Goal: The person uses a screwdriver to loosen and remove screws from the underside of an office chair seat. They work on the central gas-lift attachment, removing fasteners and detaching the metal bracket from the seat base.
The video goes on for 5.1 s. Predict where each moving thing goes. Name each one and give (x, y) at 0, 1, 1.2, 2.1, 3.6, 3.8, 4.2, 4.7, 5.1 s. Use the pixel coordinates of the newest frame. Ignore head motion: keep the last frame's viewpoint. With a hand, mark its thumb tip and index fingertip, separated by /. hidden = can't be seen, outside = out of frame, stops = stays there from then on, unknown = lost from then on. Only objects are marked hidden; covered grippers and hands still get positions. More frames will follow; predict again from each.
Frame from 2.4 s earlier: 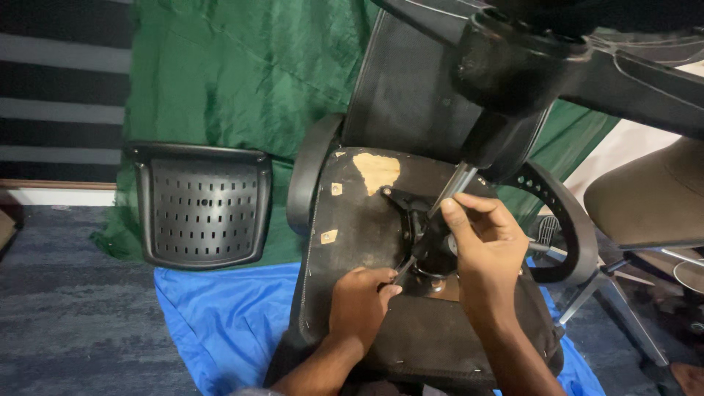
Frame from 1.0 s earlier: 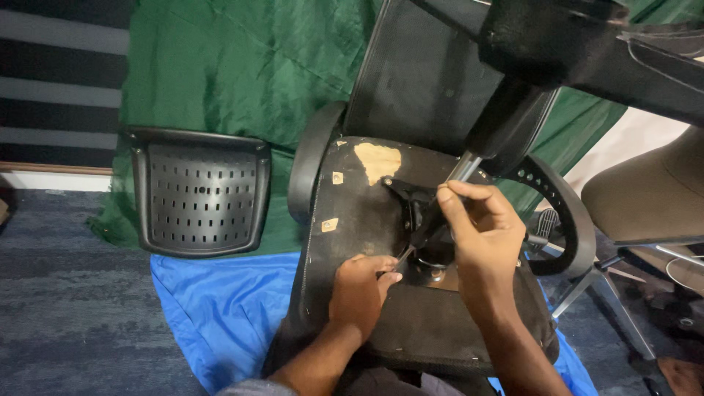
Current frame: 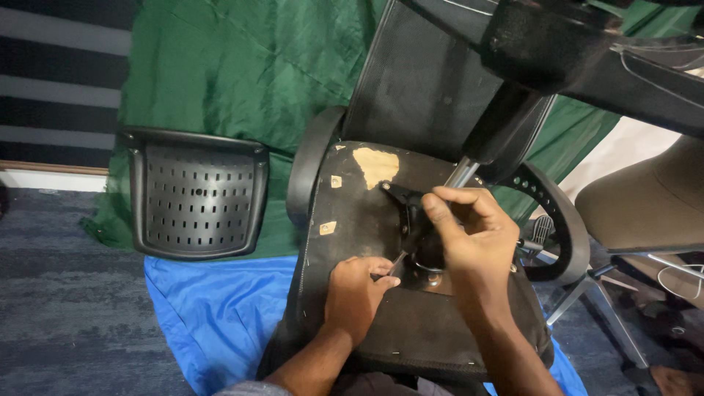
right hand: (430, 202)/(434, 193) (435, 206)/(449, 198) (439, 201)/(451, 204) (434, 207)/(441, 198) (435, 205)/(449, 200) (435, 202)/(438, 189) (448, 202)/(456, 195) stops

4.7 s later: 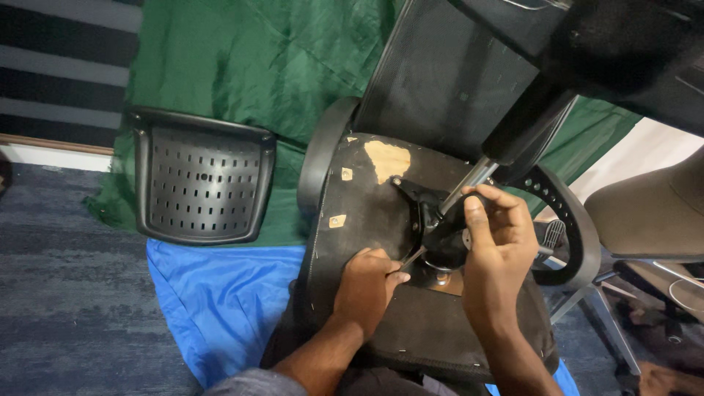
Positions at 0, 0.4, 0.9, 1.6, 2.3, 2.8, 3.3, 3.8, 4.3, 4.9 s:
black-handled screwdriver: (436, 236) (438, 236) (437, 235) (437, 233) (431, 234) (428, 232) (430, 232) (430, 233) (425, 233) (422, 226)
left hand: (408, 275)/(402, 269) (409, 278)/(399, 273) (410, 277)/(397, 273) (403, 275)/(402, 259) (405, 272)/(401, 268) (406, 274)/(399, 266) (408, 277)/(397, 267) (407, 278)/(396, 272) (409, 272)/(399, 271) (404, 258)/(396, 266)
right hand: (473, 202)/(479, 190) (473, 198)/(478, 187) (468, 197)/(474, 189) (470, 190)/(477, 187) (458, 190)/(463, 184) (462, 190)/(455, 182) (466, 193)/(466, 186) (464, 190)/(465, 180) (456, 195)/(455, 183) (461, 175)/(449, 165)

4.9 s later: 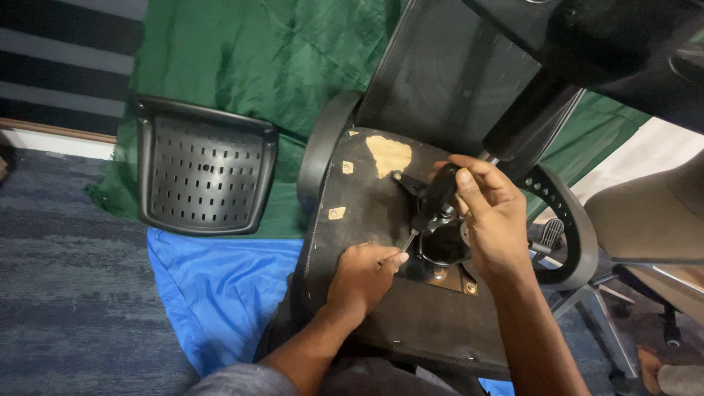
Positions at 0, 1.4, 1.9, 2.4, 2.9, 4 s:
left hand: (404, 253)/(395, 261) (401, 270)/(396, 257) stops
right hand: (462, 171)/(450, 161) (445, 187)/(449, 182) (452, 190)/(457, 183) (448, 192)/(461, 183) (451, 187)/(458, 180) (452, 183)/(453, 178)

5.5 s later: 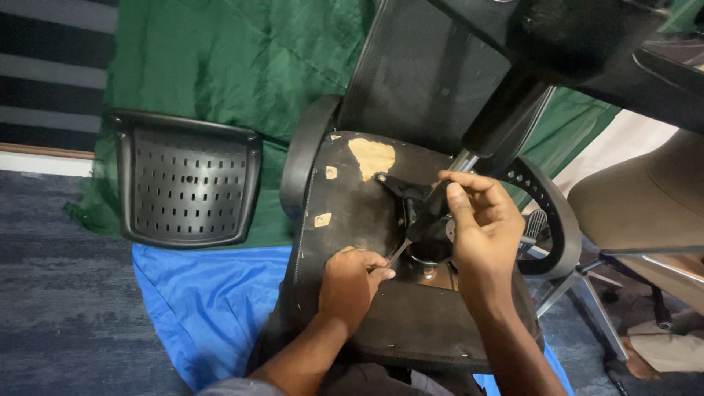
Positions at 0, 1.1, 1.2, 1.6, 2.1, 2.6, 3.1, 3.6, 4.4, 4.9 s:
black-handled screwdriver: (419, 229) (415, 227) (413, 230) (414, 228) (412, 232) (407, 229) (406, 230) (410, 233) (408, 234) (397, 237)
right hand: (452, 186)/(449, 177) (445, 181)/(444, 175) (434, 186)/(444, 181) (441, 188)/(444, 178) (435, 192)/(441, 181) (433, 187)/(429, 180) (433, 191)/(427, 182) (434, 192)/(431, 180) (434, 193)/(434, 187) (408, 205)/(408, 190)

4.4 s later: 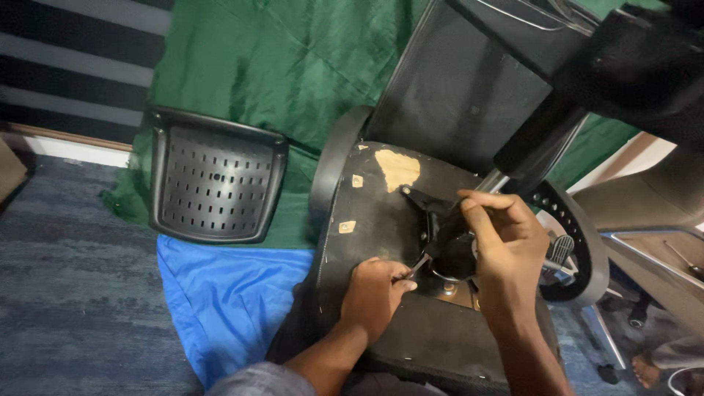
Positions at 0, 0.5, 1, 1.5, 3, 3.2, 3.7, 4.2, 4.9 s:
right hand: (468, 207)/(468, 200) (441, 216)/(441, 201) (437, 208)/(443, 197) (439, 208)/(444, 196) (459, 207)/(453, 197) (455, 206)/(452, 197) (454, 206)/(448, 197) (457, 202)/(449, 194) (452, 206)/(459, 196)

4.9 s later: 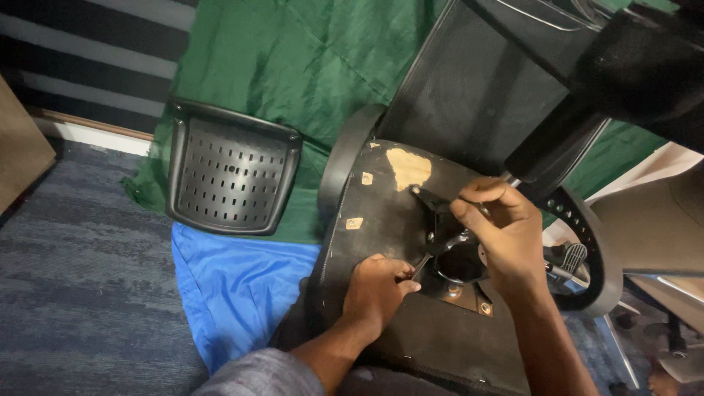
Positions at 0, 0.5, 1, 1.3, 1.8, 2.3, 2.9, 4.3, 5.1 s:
black-handled screwdriver: (438, 244) (436, 243) (439, 237) (438, 239) (433, 241) (433, 242) (436, 246) (446, 244) (451, 239)
left hand: (417, 287)/(410, 269) (414, 285)/(411, 266) (412, 276)/(413, 266) (411, 273)/(413, 264) (412, 277)/(414, 270) (414, 281)/(412, 272) (414, 283)/(413, 274) (414, 285)/(411, 275) (418, 287)/(407, 278)
right hand: (461, 208)/(468, 198) (473, 204)/(468, 197) (469, 199)/(471, 189) (457, 204)/(468, 197) (452, 205)/(452, 193) (467, 200)/(456, 195) (466, 207)/(470, 196) (474, 201)/(483, 194) (486, 196)/(492, 192)

